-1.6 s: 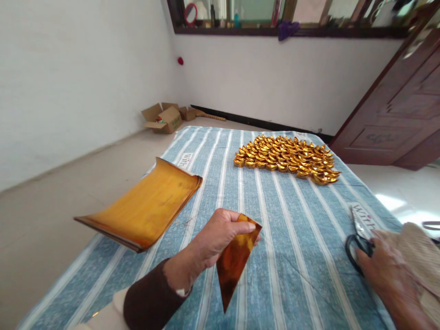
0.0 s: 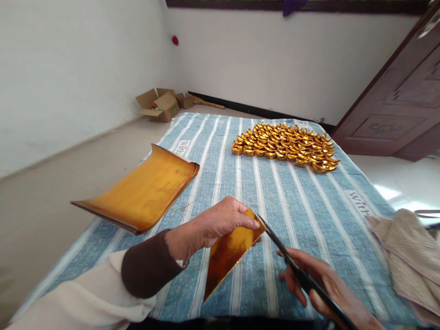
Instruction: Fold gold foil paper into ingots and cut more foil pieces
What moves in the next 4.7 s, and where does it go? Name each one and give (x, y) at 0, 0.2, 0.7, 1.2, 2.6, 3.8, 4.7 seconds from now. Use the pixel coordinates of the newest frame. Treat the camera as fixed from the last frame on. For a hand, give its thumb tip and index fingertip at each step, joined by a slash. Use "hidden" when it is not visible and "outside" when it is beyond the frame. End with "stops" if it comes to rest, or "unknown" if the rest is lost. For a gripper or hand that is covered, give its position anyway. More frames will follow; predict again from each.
right hand: (305, 292)/(275, 256) (299, 294)/(275, 260) (298, 291)/(273, 262) (299, 292)/(272, 267) (300, 292)/(274, 264) (296, 293)/(273, 268) (295, 289)/(272, 269)

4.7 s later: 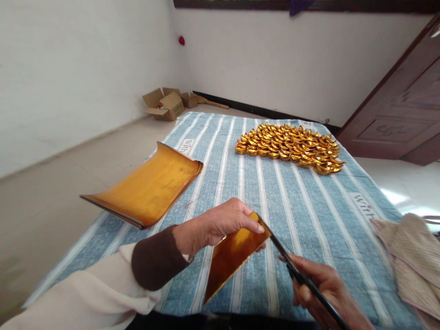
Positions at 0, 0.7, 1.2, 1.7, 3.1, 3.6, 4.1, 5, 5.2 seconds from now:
small gold foil piece: (234, 252) (235, 250) (225, 203) (233, 198) (254, 202) stops
black-handled scissors: (300, 275) (306, 265) (376, 242) (358, 233) stops
left hand: (267, 235)/(266, 237) (265, 230)/(262, 234) (243, 186)/(243, 189) (244, 180)/(246, 182) unknown
right hand: (296, 288)/(273, 267) (300, 272)/(287, 251) (365, 239)/(377, 237) unknown

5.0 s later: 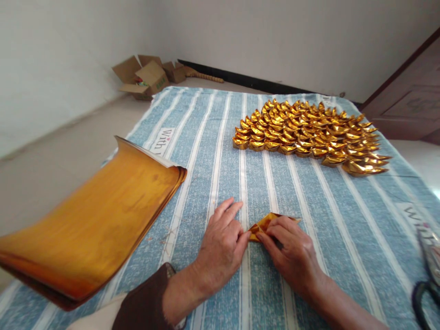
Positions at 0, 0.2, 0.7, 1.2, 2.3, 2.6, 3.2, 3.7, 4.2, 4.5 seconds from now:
left hand: (245, 230)/(243, 242) (246, 230)/(243, 241) (245, 229)/(243, 240) (245, 228)/(242, 240) (246, 228)/(243, 239) (246, 228)/(242, 239) (246, 229)/(242, 240) (242, 232)/(237, 240) (233, 230)/(230, 237) (250, 258)/(256, 240)
right hand: (264, 230)/(262, 242) (264, 230)/(263, 242) (262, 230)/(264, 242) (263, 230)/(263, 241) (258, 235)/(254, 232) (259, 235)/(254, 233) (258, 235)/(257, 237) (259, 233)/(257, 235) (260, 232)/(261, 241) (260, 232)/(260, 239)

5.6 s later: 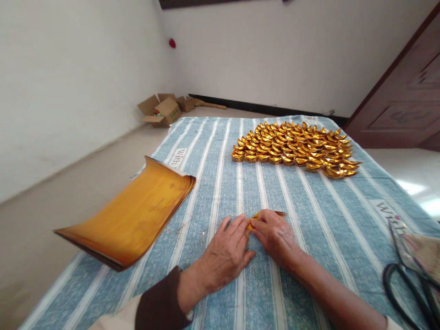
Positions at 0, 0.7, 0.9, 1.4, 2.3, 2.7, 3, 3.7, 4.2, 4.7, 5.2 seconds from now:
small gold foil piece: (254, 220) (258, 220) (259, 221) (260, 223) (261, 222) (262, 222) (264, 219) (261, 219) (260, 226) (257, 220) (257, 220)
left hand: (256, 252)/(253, 231) (256, 253)/(254, 232) (256, 254)/(254, 232) (256, 254)/(254, 233) (243, 252)/(251, 237) (246, 235)/(244, 241) (246, 228)/(247, 228) (247, 221)/(247, 223) (249, 227)/(248, 230) (251, 223)/(250, 228) (251, 220)/(249, 227)
right hand: (253, 227)/(255, 231) (257, 237)/(252, 233) (256, 241)/(252, 235) (269, 245)/(264, 244) (268, 244)/(264, 242) (272, 245)/(267, 246) (283, 203)/(279, 207) (275, 215)/(275, 217) (272, 232)/(273, 241) (270, 223)/(264, 224) (271, 223)/(264, 218)

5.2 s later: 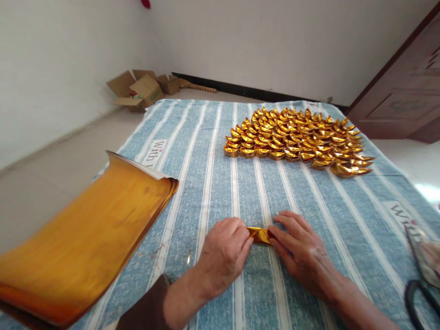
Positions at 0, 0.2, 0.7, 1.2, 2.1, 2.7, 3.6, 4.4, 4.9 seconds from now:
left hand: (251, 237)/(248, 244) (252, 239)/(251, 244) (255, 242)/(257, 240) (254, 243)/(257, 240) (254, 242)/(255, 242) (252, 249)/(258, 238) (253, 238)/(255, 242) (247, 238)/(258, 238) (259, 239)/(253, 237)
right hand: (276, 238)/(267, 232) (276, 238)/(266, 231) (275, 238)/(265, 230) (275, 238)/(266, 229) (275, 244)/(269, 249) (271, 251)/(266, 250) (267, 239)/(272, 252) (272, 236)/(274, 249) (272, 236)/(273, 247)

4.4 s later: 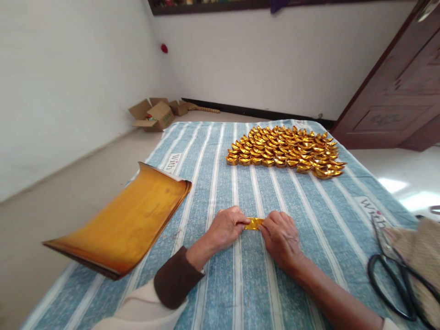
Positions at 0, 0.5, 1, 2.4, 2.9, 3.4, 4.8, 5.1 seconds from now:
left hand: (244, 226)/(253, 226) (254, 226)/(249, 225) (243, 228)/(246, 226) (252, 226)/(256, 225) (253, 224)/(256, 226) (251, 220)/(252, 219) (254, 216)/(258, 220) (252, 229)/(254, 232)
right hand: (262, 222)/(265, 233) (263, 222)/(264, 232) (262, 223)/(265, 232) (269, 224)/(268, 233) (267, 224)/(267, 231) (267, 224)/(267, 229) (270, 231)/(266, 239) (261, 244)/(260, 250)

